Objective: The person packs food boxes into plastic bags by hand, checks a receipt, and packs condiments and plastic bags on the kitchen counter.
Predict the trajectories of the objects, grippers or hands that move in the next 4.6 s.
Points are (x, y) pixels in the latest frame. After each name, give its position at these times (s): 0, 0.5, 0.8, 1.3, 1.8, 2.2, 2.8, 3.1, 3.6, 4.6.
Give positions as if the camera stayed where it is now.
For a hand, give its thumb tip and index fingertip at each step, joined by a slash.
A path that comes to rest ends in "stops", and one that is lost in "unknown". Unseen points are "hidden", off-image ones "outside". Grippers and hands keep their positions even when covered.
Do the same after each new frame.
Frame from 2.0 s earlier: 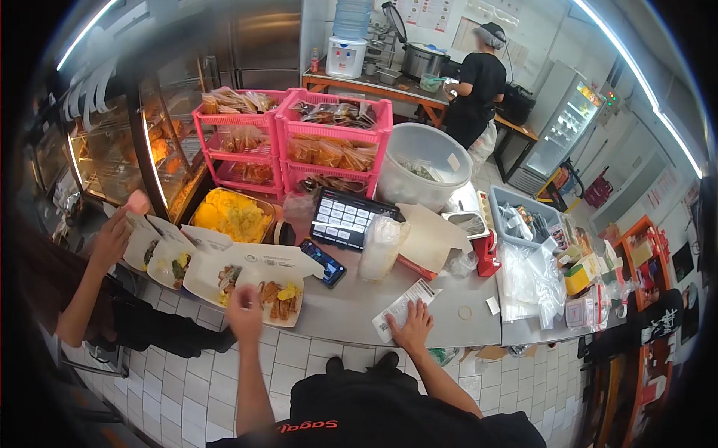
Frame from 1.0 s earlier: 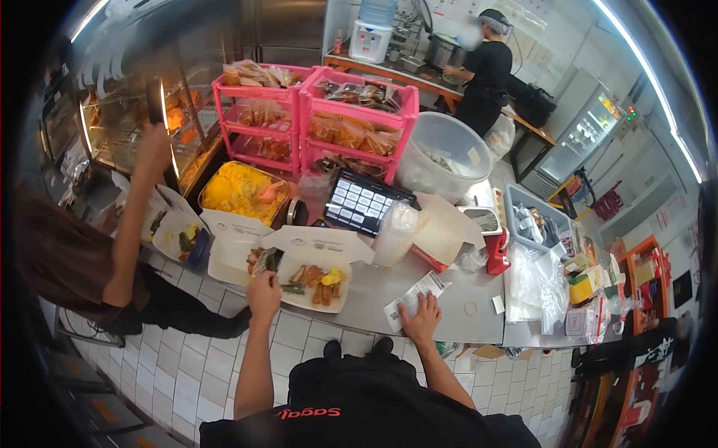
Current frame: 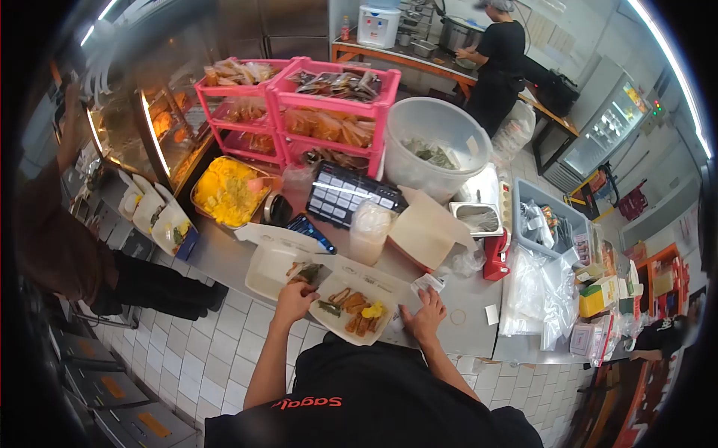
open white food box with chicken strips and egg: (352, 307) (344, 291) stops
open white food box with chicken pieces and egg: (280, 270) (269, 270) (269, 270) (269, 270) (269, 270) (266, 272) (269, 273) (276, 271) stops
open white food box with egg and green packet: (172, 230) (172, 230) (172, 230) (172, 230) (172, 230) (172, 230) (210, 239) (217, 247) (226, 247) (229, 250)
small green condiment packet: (311, 273) (300, 267) (297, 266) stops
white paper receipt: (417, 297) (424, 302) (427, 299) (427, 299) (427, 299) (427, 299) (427, 299) (427, 299) (427, 299) (441, 292)
left hand: (317, 295)/(312, 289) (306, 284)/(303, 284) (304, 283)/(298, 282) (306, 281)/(297, 282) (231, 261)/(226, 264) (234, 256)/(234, 257) (232, 254)/(232, 256) (245, 259)/(243, 257) (255, 257)/(247, 251) (430, 304)/(424, 288)
right hand: (404, 305)/(423, 291) (414, 309)/(430, 290) (416, 309)/(431, 289) (416, 305)/(430, 288) (370, 300)/(378, 294) (367, 295)/(374, 295) (370, 295)/(377, 296) (371, 296)/(377, 295) (447, 299)/(458, 298) (451, 298)/(451, 282)

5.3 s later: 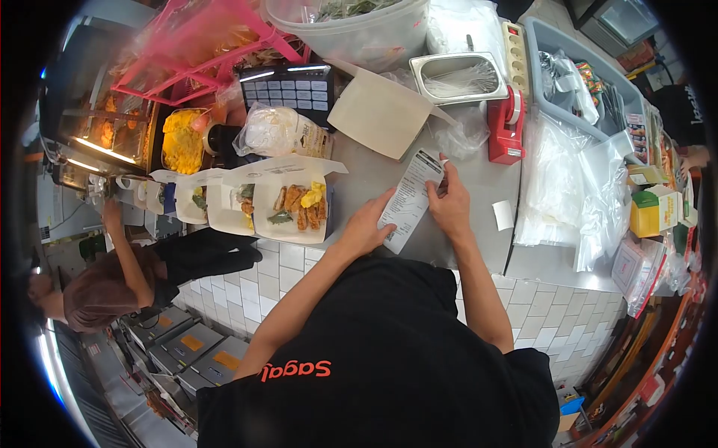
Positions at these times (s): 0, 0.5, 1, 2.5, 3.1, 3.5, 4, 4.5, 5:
white paper receipt: (412, 199) (404, 199) (424, 196) (403, 185) stops
clear plastic bag: (600, 202) (600, 202) (594, 194) (682, 211) (478, 235) (451, 227) (480, 223) (500, 223) (512, 213)
left hand: (394, 225)/(389, 191) (403, 221)/(398, 188) (407, 224)/(395, 188) (408, 218)/(394, 210) (425, 213)/(431, 219) (421, 252)/(433, 239) (482, 255)/(491, 231) (509, 245)/(505, 226) (518, 234)/(513, 221)
right hand: (429, 184)/(441, 158) (606, 201)/(616, 203) (613, 189)/(620, 182) (698, 223)/(699, 234) (395, 261)/(414, 250) (415, 268)/(447, 238) (493, 261)/(494, 251) (516, 265)/(513, 248) (539, 237)/(538, 235)

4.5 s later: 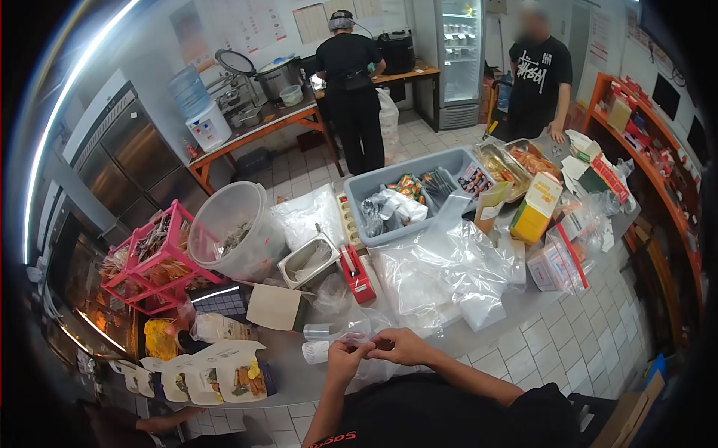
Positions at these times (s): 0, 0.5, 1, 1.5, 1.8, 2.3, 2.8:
clear plastic bag: (361, 336) (368, 325) (371, 298) (384, 304) (384, 307) (359, 310) (379, 309)
left hand: (369, 345)/(364, 336) (374, 336)/(370, 330) (347, 313)/(341, 317) (323, 321)/(315, 325) (319, 330)/(317, 326) (292, 338)/(290, 327) (336, 333)/(334, 324)
right hand: (371, 354)/(371, 346) (384, 328)/(387, 328) (398, 310)/(412, 285) (441, 292)/(443, 289) (444, 298)/(451, 298) (428, 286)/(427, 285) (399, 303)/(396, 300)

